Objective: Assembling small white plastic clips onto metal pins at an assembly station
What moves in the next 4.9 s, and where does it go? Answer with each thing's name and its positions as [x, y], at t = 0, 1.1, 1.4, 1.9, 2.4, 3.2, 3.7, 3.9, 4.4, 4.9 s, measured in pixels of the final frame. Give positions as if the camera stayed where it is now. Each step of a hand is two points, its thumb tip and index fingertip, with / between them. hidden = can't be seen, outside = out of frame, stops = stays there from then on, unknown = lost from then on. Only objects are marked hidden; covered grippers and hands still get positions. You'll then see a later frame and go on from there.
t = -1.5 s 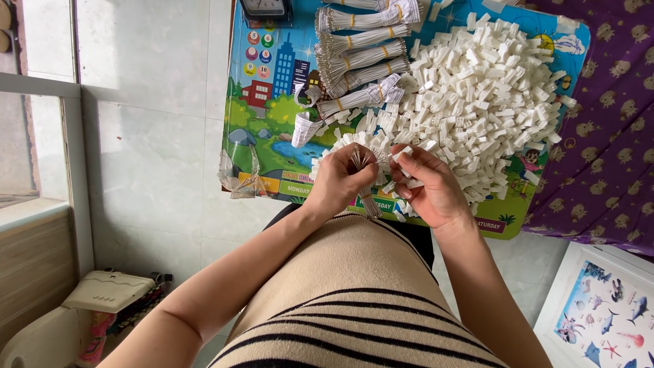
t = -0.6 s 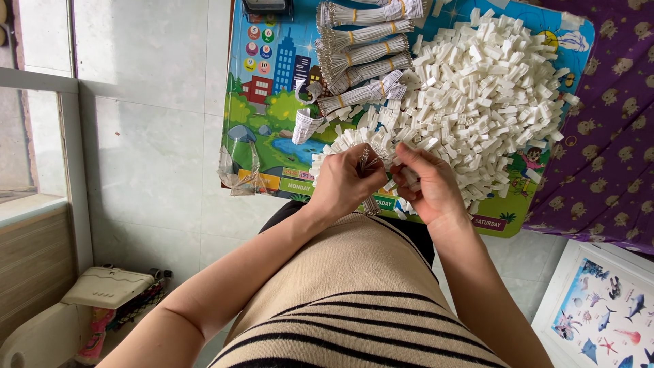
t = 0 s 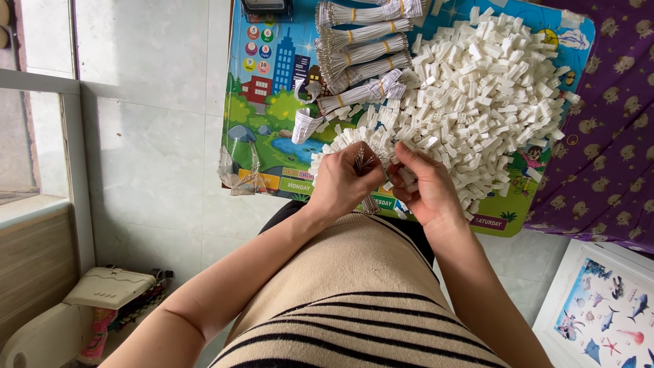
handful of white plastic clips: [407, 176] [411, 173] [415, 180] [417, 184] [415, 183] [428, 170] [416, 177] [414, 180] [426, 178] [438, 176]
left hand: [382, 167]/[376, 173] [380, 166]/[378, 167] [385, 170]/[381, 172] [383, 169]/[382, 171] [381, 174]/[382, 176] [375, 159]/[383, 148] [390, 174]/[387, 175] [391, 172]/[384, 174] [390, 174]/[385, 175] [380, 158]/[385, 155]
right hand: [401, 146]/[403, 162] [412, 158]/[395, 144] [414, 152]/[405, 158] [407, 157]/[402, 159] [400, 155]/[401, 167] [425, 154]/[419, 142] [413, 145]/[406, 162] [407, 144]/[404, 161] [393, 146]/[393, 160] [428, 152]/[425, 134]

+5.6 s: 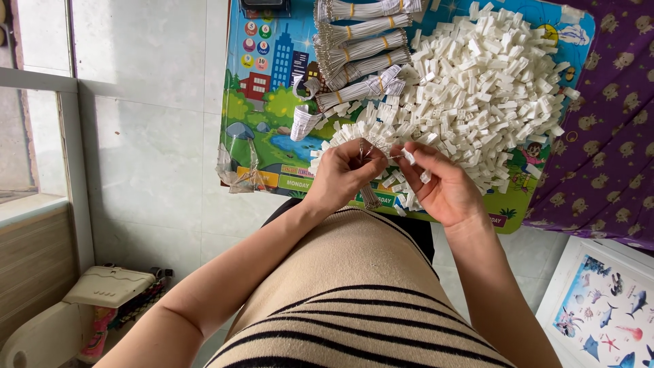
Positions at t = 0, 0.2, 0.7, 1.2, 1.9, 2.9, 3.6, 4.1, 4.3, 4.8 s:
handful of white plastic clips: [417, 168] [416, 174] [414, 166] [403, 176] [421, 163] [405, 168] [395, 169] [441, 151] [407, 162] [408, 165]
left hand: [387, 161]/[386, 166] [385, 166]/[384, 167] [385, 174]/[381, 176] [386, 167]/[384, 169] [383, 165]/[381, 164] [388, 177]/[387, 178] [390, 174]/[389, 176] [382, 159]/[385, 150] [383, 164]/[380, 164] [386, 177]/[384, 178]
right hand: [417, 149]/[410, 142] [408, 161]/[403, 149] [409, 165]/[413, 141] [396, 162]/[402, 148] [419, 158]/[407, 147] [413, 162]/[400, 162] [402, 163]/[390, 164] [439, 157]/[440, 140] [416, 163]/[411, 155] [413, 166]/[408, 155]

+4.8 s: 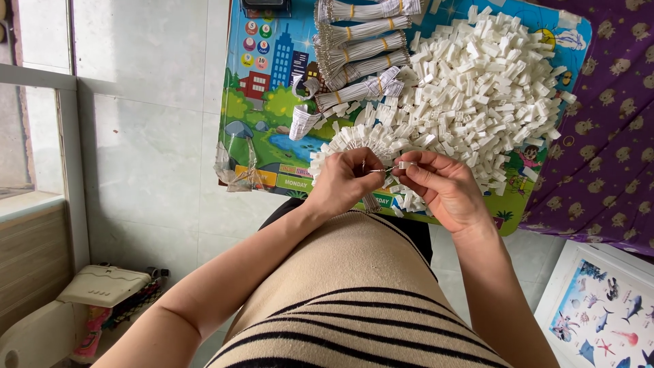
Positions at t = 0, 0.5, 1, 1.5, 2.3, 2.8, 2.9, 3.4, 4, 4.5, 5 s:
handful of white plastic clips: [405, 166] [392, 171] hidden hidden hidden hidden hidden hidden hidden hidden hidden
handful of white plastic clips: hidden hidden hidden hidden [445, 172] [410, 178] [409, 177] [397, 177] [432, 166] [418, 172] [409, 182]
left hand: [383, 177]/[380, 178] [384, 174]/[384, 176] [369, 153]/[379, 147] [370, 153]/[381, 146] [384, 166]/[387, 163] [384, 175]/[380, 180] [383, 176]/[380, 180] [381, 171]/[380, 181] [375, 159]/[384, 153] [382, 172]/[381, 171] [384, 185]/[379, 183]
right hand: [409, 166]/[405, 156] [395, 171]/[391, 162] [485, 185]/[497, 172] [458, 187]/[479, 186] [458, 164]/[448, 157] [417, 163]/[407, 163] [415, 162]/[407, 163] [401, 166]/[395, 166] [435, 163]/[436, 150] [422, 161]/[409, 150] [409, 160]/[405, 160]

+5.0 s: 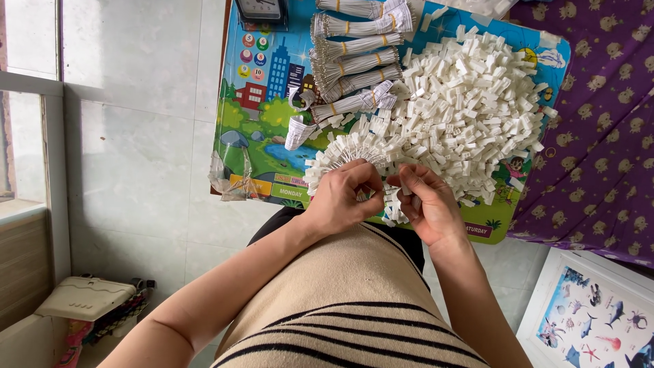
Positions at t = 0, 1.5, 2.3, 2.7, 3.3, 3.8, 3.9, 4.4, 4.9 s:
wire bundle fitted with white clips: [350, 165] [351, 163] [349, 161] [351, 163] [371, 166] [433, 73] [455, 70] [637, 172] [575, 143]
white wire bundle: [363, 27] [363, 27] [363, 27] [363, 27] [363, 27] [363, 27] [363, 27] [363, 27] outside
left hand: [383, 195]/[378, 192] [376, 180]/[375, 185] [378, 180]/[375, 185] [380, 185]/[377, 187] [367, 204]/[384, 198] [445, 80]/[420, 79] [480, 114]/[467, 101] [370, 7]/[376, 9] [391, 10]/[370, 13]
right hand: [405, 170]/[402, 170] [396, 169]/[399, 175] [395, 169]/[397, 174] [389, 171]/[393, 176] [447, 158]/[434, 165] [454, 177]/[447, 178] [440, 174]/[464, 135] [652, 164]/outside [586, 102]/[585, 99]

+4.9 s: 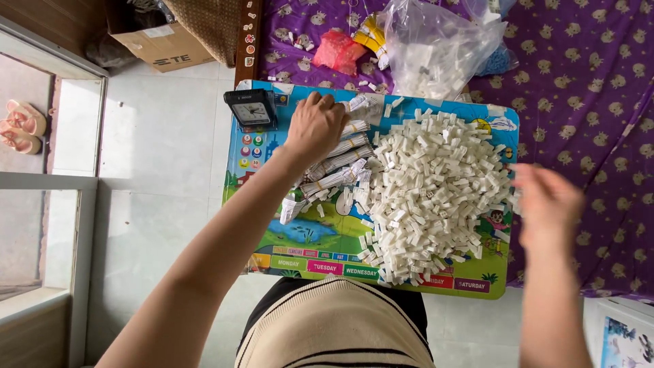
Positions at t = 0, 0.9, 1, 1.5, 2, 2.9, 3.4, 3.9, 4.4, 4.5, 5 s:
white wire bundle: [347, 109] [347, 234] [344, 240] [342, 272] [340, 260] [351, 273] [339, 273] [322, 251] [331, 232] [331, 232] [303, 260]
white wire bundle: [335, 179] [335, 179] [335, 179] [335, 179] [335, 179] [335, 179] [335, 179] [335, 179] [335, 179] [335, 179] [352, 191]
white paper wrapper: hidden hidden hidden hidden hidden [320, 259] [313, 267] [311, 216] [260, 171] [255, 178] [255, 178]
left hand: [350, 117]/[336, 119] [352, 229]/[354, 231] [357, 235]/[351, 233] [340, 234]/[341, 235] [350, 233]/[347, 232] [338, 223]/[342, 223] [317, 195]/[324, 199] [342, 218]/[343, 238] [265, 175]/[256, 149] [298, 170]/[301, 168] [355, 207]/[351, 193]
right hand: [520, 168]/[519, 165] [349, 255]/[359, 237] [347, 249]/[351, 251] [345, 257]/[350, 268] [345, 255]/[351, 269] [359, 266]/[370, 280] [353, 275]/[368, 295] [356, 237]/[358, 208] [341, 227]/[353, 244] [350, 229]/[361, 238] [359, 186]/[348, 193]

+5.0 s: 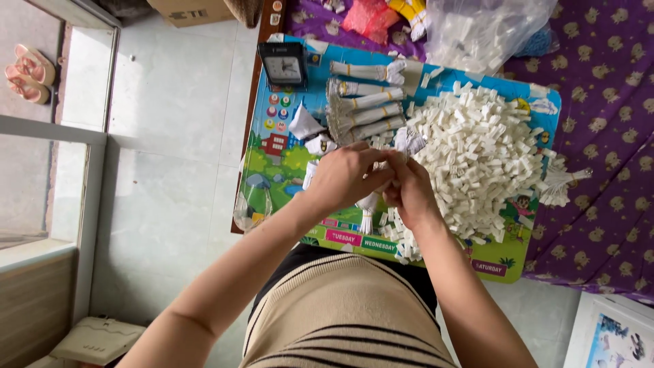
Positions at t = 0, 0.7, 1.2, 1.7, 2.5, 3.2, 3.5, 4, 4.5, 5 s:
white wire bundle: [386, 158] [388, 218] [387, 217] [405, 233] [411, 212] [398, 199] [384, 196] [377, 199] [381, 188] [377, 196]
white paper wrapper: hidden hidden hidden [379, 220] [396, 181] [393, 175] [376, 173] [301, 141] [300, 147] [300, 147]
left hand: [390, 174]/[386, 160] [374, 184]/[369, 183] [366, 193]/[370, 194] [366, 192]/[364, 201] [317, 111]/[320, 112] [320, 99]/[321, 85] [363, 177]/[361, 166] [314, 154]/[301, 140] [349, 209]/[349, 224] [396, 212]/[385, 219]
right hand: [394, 154]/[380, 161] [370, 206]/[365, 219] [368, 208]/[361, 211] [387, 237]/[389, 244] [406, 204]/[397, 215] [382, 196]/[388, 203] [366, 199]/[371, 202] [377, 194]/[363, 182] [427, 222]/[373, 190] [392, 196]/[379, 221]

